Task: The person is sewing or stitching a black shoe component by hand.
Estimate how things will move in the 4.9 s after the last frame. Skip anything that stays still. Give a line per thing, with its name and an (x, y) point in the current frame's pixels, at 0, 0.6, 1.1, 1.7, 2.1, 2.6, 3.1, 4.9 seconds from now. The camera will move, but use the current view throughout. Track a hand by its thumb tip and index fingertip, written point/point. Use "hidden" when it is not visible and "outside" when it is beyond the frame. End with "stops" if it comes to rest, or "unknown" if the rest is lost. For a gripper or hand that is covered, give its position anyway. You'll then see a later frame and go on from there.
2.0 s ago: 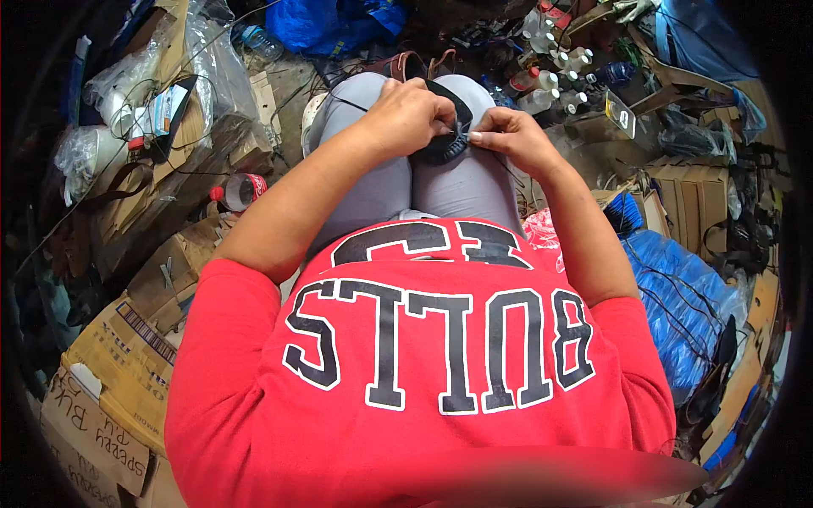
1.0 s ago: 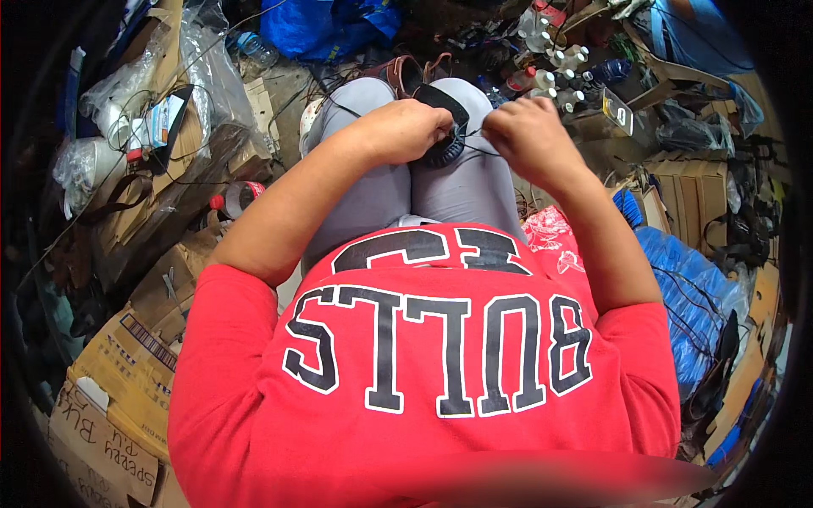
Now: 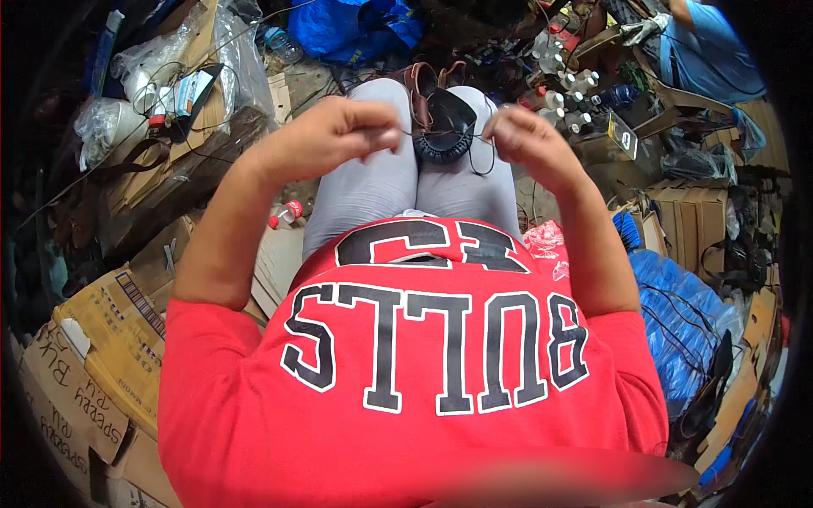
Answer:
black and brown leather shoe upper: (442, 121) (442, 121) (444, 138) (447, 137) (445, 144) (448, 122) stops
long black stitching thread: (480, 150) (383, 117) (496, 145) (473, 141) (466, 146) (395, 124) (501, 153) (381, 131)
left hand: (376, 129)/(374, 139) (145, 93)/(143, 82) (459, 130)/(462, 120) (454, 141)/(468, 135) (453, 143)/(465, 134) (358, 122)/(346, 125) (330, 39)/(330, 74) unknown
right hand: (510, 126)/(499, 134) (625, 233)/(626, 231) (490, 132)/(485, 125) (487, 155)/(479, 146) (482, 151)/(471, 147) (686, 164)/(667, 131) (577, 198)/(586, 210) (563, 201)/(550, 206)

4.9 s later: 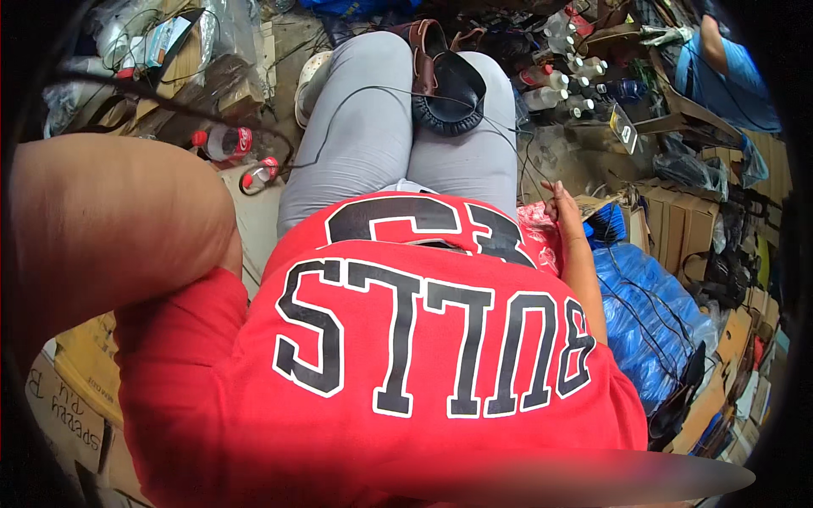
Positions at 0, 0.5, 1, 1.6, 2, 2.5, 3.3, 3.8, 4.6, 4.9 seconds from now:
black and brown leather shoe upper: (446, 86) (446, 86) (439, 84) (432, 82) (424, 75) (410, 69) (408, 71) (432, 69) (432, 103) (431, 97)
long black stitching thread: (368, 88) (376, 82) (376, 83) (379, 87) (354, 90) (370, 53) (345, 161) (401, 134) (462, 109) (470, 114)
right hand: (556, 182)/(541, 184) (606, 185)/(594, 182) (470, 90)/(468, 71) (451, 114)/(469, 108) (445, 119)/(467, 112) (435, 103)/(453, 102) (435, 105)/(445, 100) (463, 96)/(467, 108) (482, 123)/(496, 135) (502, 118)/(494, 105)

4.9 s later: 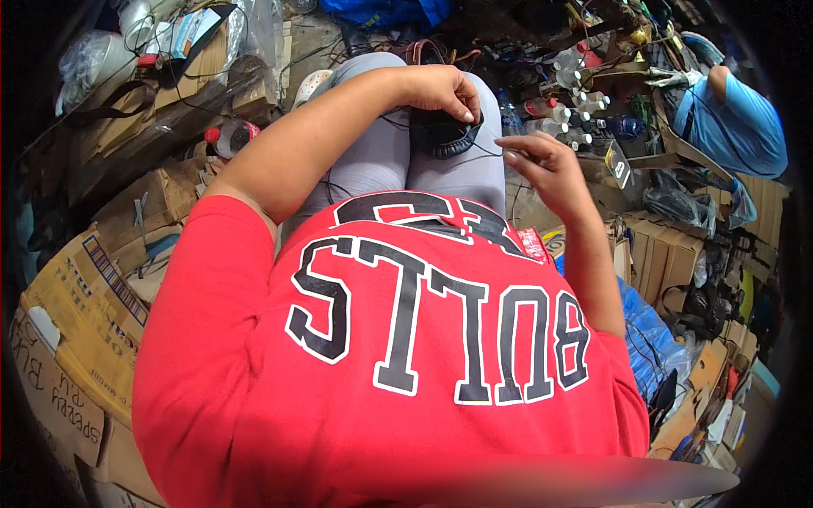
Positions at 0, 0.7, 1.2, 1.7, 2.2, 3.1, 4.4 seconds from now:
long black stitching thread: (480, 150) (475, 138) (481, 144) (433, 127) (334, 114) (360, 92) (485, 149)
left hand: (471, 123)/(471, 118) (462, 124)/(476, 125) (463, 134)/(477, 131) (437, 95)/(457, 90) (421, 124)/(432, 120) (442, 127)/(455, 127) (448, 128)/(453, 126)
right hand: (509, 157)/(503, 143) (491, 150)/(487, 136) (494, 148)/(483, 137) (480, 148)/(475, 137) (491, 159)/(476, 140) (485, 152)/(470, 136) (512, 154)/(513, 154)

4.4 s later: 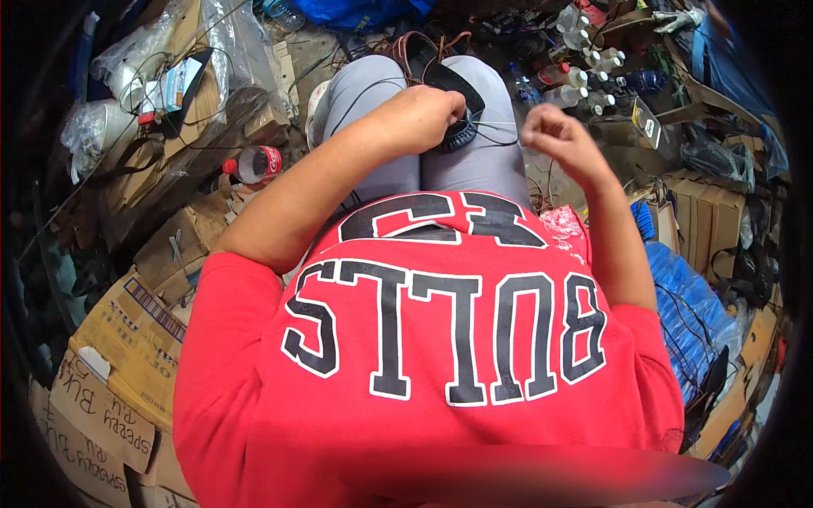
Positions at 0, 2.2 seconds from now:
black and brown leather shoe upper: (452, 104) (430, 98)
long black stitching thread: (493, 132) (375, 102)
left hand: (450, 118)/(455, 115) (63, 146)/(58, 131)
right hand: (522, 133)/(525, 132) (622, 206)/(615, 197)

